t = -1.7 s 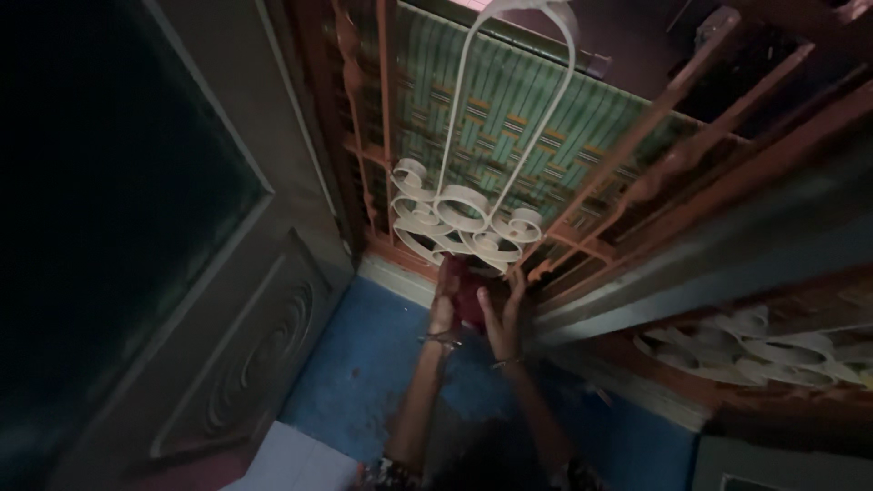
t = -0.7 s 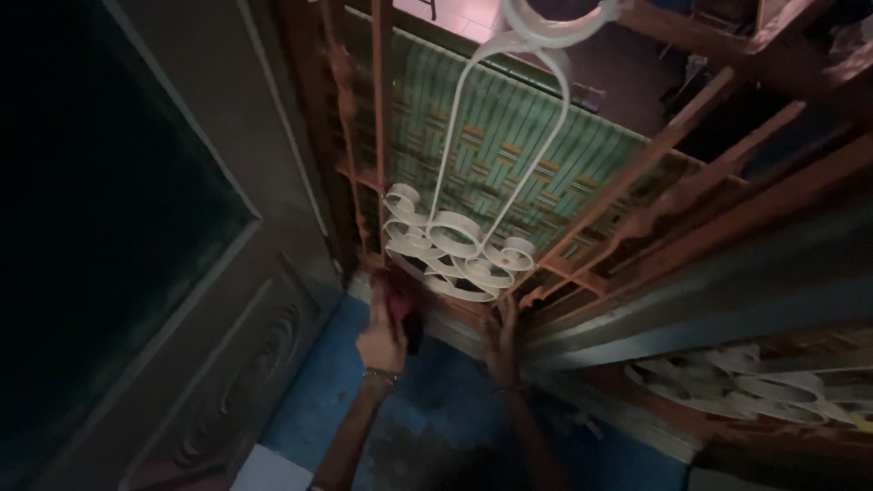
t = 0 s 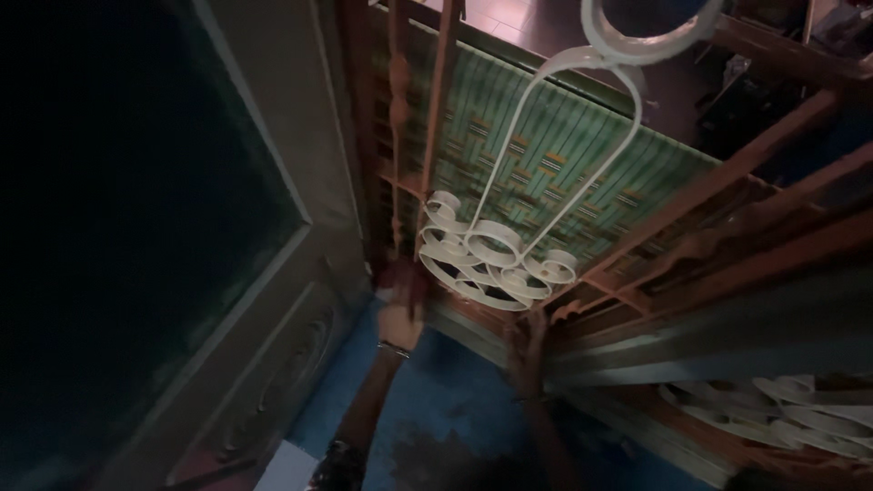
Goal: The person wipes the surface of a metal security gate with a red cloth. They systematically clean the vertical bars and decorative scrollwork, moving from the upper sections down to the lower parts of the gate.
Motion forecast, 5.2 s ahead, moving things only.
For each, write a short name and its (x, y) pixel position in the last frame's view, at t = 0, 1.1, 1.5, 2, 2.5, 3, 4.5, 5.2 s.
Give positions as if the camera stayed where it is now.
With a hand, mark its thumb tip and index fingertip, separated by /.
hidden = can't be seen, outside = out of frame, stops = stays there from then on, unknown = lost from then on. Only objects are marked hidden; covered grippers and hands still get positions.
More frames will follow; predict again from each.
red cloth: (400, 282) (398, 284) (395, 270) (397, 280) (414, 287) (415, 286) (509, 334) (486, 323)
left hand: (422, 294)/(412, 265) (409, 287)/(386, 259) (416, 276)/(389, 239) (417, 301)/(389, 262) (425, 304)/(432, 265) (427, 297)/(435, 262) (508, 345)/(501, 306) (494, 338)/(507, 308)
right hand: (508, 326)/(537, 304) (507, 324)/(537, 299) (510, 321)/(535, 299) (507, 323)/(532, 301) (506, 328)/(533, 304) (507, 330)/(535, 302) (550, 342)/(572, 315) (533, 325)/(561, 299)

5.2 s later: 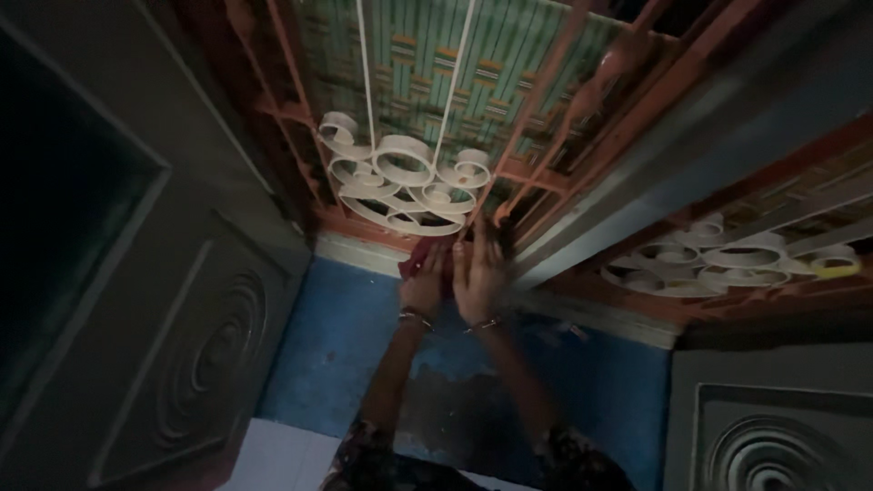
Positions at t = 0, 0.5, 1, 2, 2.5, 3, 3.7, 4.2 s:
red cloth: (427, 259) (430, 257) (382, 275) (337, 250) (343, 253) (355, 249) (349, 244) (378, 245)
left hand: (438, 272)/(444, 239) (446, 270)/(440, 233) (346, 256)/(345, 246) (359, 244)/(333, 216) (372, 261)/(365, 229) (388, 251)/(388, 224) (371, 245)/(360, 218) (393, 256)/(383, 224)
right hand: (460, 244)/(483, 212) (461, 234)/(474, 208) (449, 235)/(470, 203) (443, 239)/(475, 209) (443, 248)/(476, 219) (433, 262)/(467, 230) (430, 270)/(465, 234) (436, 273)/(465, 237)

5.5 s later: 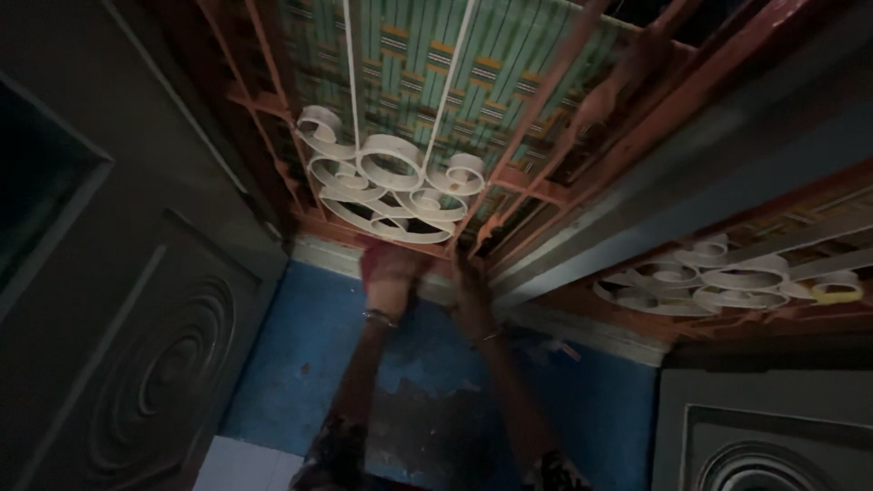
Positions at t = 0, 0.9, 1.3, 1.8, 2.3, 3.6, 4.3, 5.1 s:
red cloth: (391, 265) (422, 280) (326, 260) (356, 263) (356, 267) (353, 255) (314, 248) (344, 265)
left hand: (417, 271)/(423, 244) (443, 302)/(458, 284) (358, 270)/(347, 241) (352, 252)/(347, 222) (366, 265)/(357, 236) (342, 258)/(333, 239) (331, 252)/(324, 233) (330, 274)/(319, 242)
right hand: (450, 295)/(456, 245) (453, 286)/(457, 243) (450, 266)/(463, 251) (457, 299)/(463, 244) (458, 290)/(457, 244) (456, 291)/(461, 249) (431, 294)/(432, 263) (383, 298)/(396, 262)

